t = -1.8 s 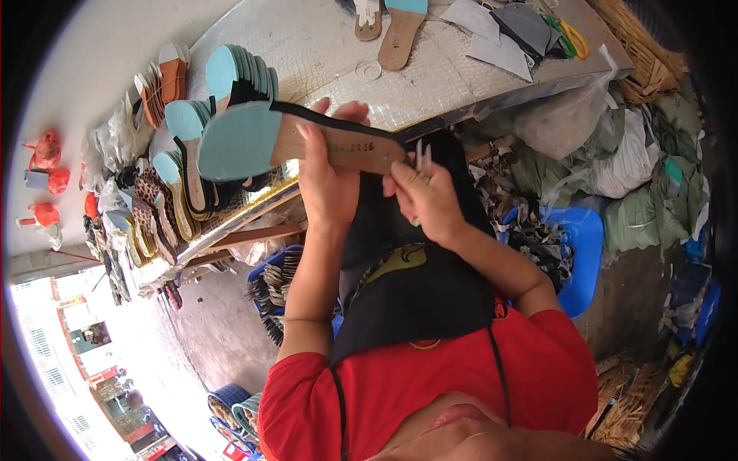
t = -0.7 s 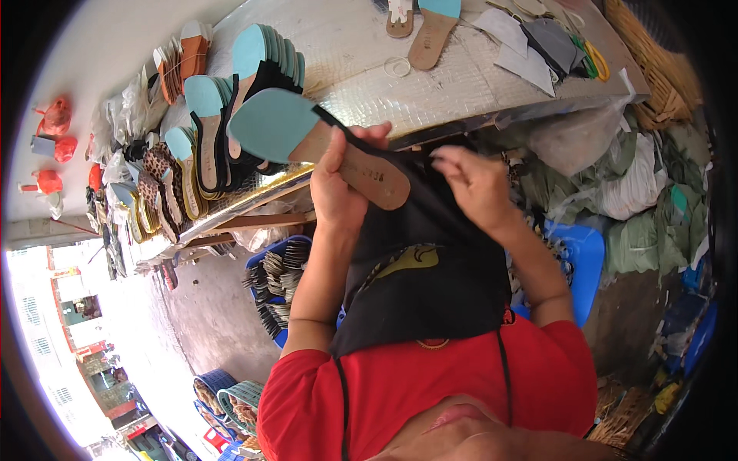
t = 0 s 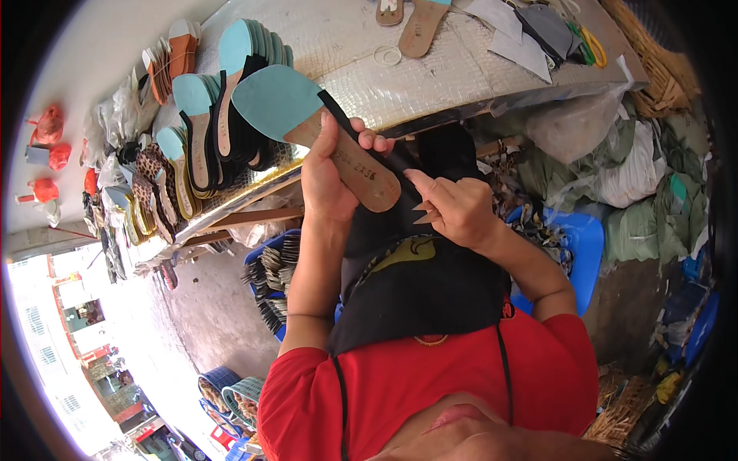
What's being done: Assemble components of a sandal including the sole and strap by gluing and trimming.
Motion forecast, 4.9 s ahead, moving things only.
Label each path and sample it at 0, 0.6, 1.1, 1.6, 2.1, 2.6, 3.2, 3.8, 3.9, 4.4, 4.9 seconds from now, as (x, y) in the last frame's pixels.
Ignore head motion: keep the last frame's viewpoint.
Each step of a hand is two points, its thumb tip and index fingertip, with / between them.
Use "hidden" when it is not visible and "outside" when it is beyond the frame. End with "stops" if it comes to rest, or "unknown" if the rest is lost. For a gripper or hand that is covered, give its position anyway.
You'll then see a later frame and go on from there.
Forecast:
tan insole with teal toe: (317, 133) (310, 129) (356, 154) (366, 199) (386, 176) (385, 166) (354, 184) (315, 232) (317, 229) (325, 235) (335, 226)
black edging strip: (367, 141) (359, 132) (392, 127) (401, 138) (392, 93) (356, 80) (290, 111) (283, 204) (287, 204) (279, 209) (272, 188)
green-handled thread snips: (431, 214) (446, 181) (459, 152) (439, 182) (440, 170) (441, 159) (419, 177) (386, 234) (378, 236) (367, 240) (371, 180)
left hand: (323, 116)/(356, 125) (311, 113)/(352, 116) (377, 180)/(363, 177) (378, 180)/(377, 180) (387, 143)/(396, 142) (369, 126)/(401, 132) (316, 148)/(349, 152) (280, 213)/(301, 213) (283, 211)/(303, 210) (285, 218)/(306, 216) (290, 204)/(322, 203)
right hand: (426, 198)/(414, 172) (395, 198)/(397, 187) (431, 146)/(426, 145) (435, 168)/(428, 150) (396, 170)/(401, 156) (417, 163)/(410, 169) (398, 183)/(399, 187) (376, 210)/(369, 231) (367, 214)/(360, 235) (351, 203)/(351, 227) (354, 194)/(362, 204)

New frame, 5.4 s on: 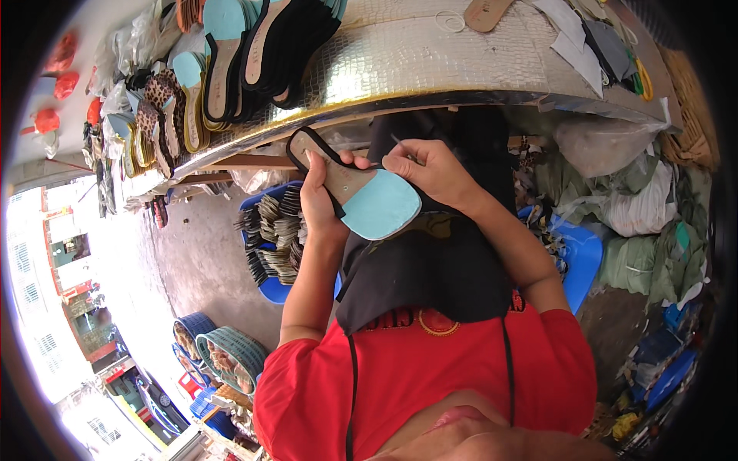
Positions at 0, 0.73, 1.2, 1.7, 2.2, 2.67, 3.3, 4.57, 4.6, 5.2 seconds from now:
tan insole with teal toe: (354, 186) (356, 165) (383, 164) (394, 179) (398, 189) (383, 167) (406, 132) (268, 16) stops
black edging strip: (299, 130) (294, 90) (353, 80) (381, 99) (392, 112) (351, 76) (354, 49) (268, 48) stops
green-handled thread snips: (406, 150) hidden hidden (421, 138) (444, 151) (462, 162) hidden (491, 142) (492, 142) (523, 123)
black edging strip: hidden hidden hidden hidden hidden hidden hidden (445, 144) (447, 144) (484, 124)
left hand: (307, 151)/(343, 158) (329, 141)/(371, 161) (393, 140)/(385, 146) (365, 100)/(400, 95) (391, 102)/(408, 122) (385, 130)/(407, 149) (393, 160)/(343, 95) (435, 136)/(424, 132) (438, 136)/(428, 132) (480, 122)/(490, 139)
right hand: (386, 157)/(390, 170) (389, 169)/(398, 167) (396, 161)/(408, 178) (402, 132)/(404, 148) (408, 177)/(415, 190) (436, 166)/(432, 188) (443, 146)/(454, 162) (479, 137)/(480, 146) (480, 138)/(480, 147) (497, 116)/(475, 109)

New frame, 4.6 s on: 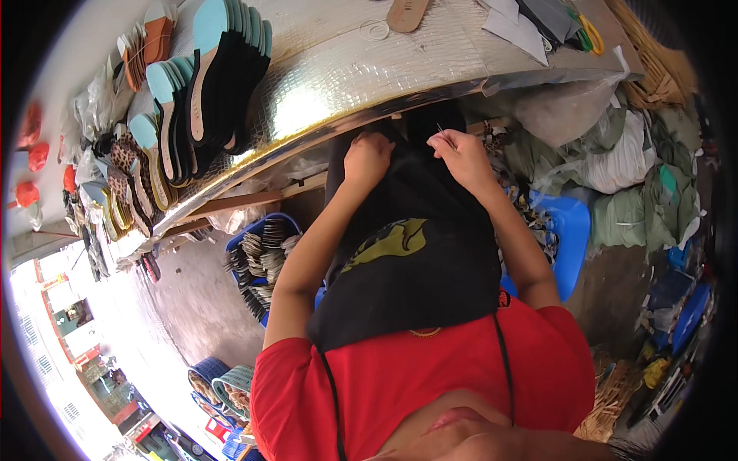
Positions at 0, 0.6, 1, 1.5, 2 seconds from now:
green-handled thread snips: (447, 138) (467, 115) (547, 69) (507, 73) (472, 129)
tan insole with teal toe: (407, 13) (407, 13) outside (398, 10) (388, 128)
black edging strip: (404, 150) (426, 126) (514, 49) (481, 54) (451, 101)
left hand: (394, 144)/(384, 142) (421, 127)/(435, 141) (438, 6)/outside outside/(412, 15) (400, 102)/(406, 92)
right hand: (434, 138)/(437, 146) (438, 115)/(416, 113) (529, 51)/(515, 45) (483, 60)/(476, 61) (443, 108)/(450, 112)

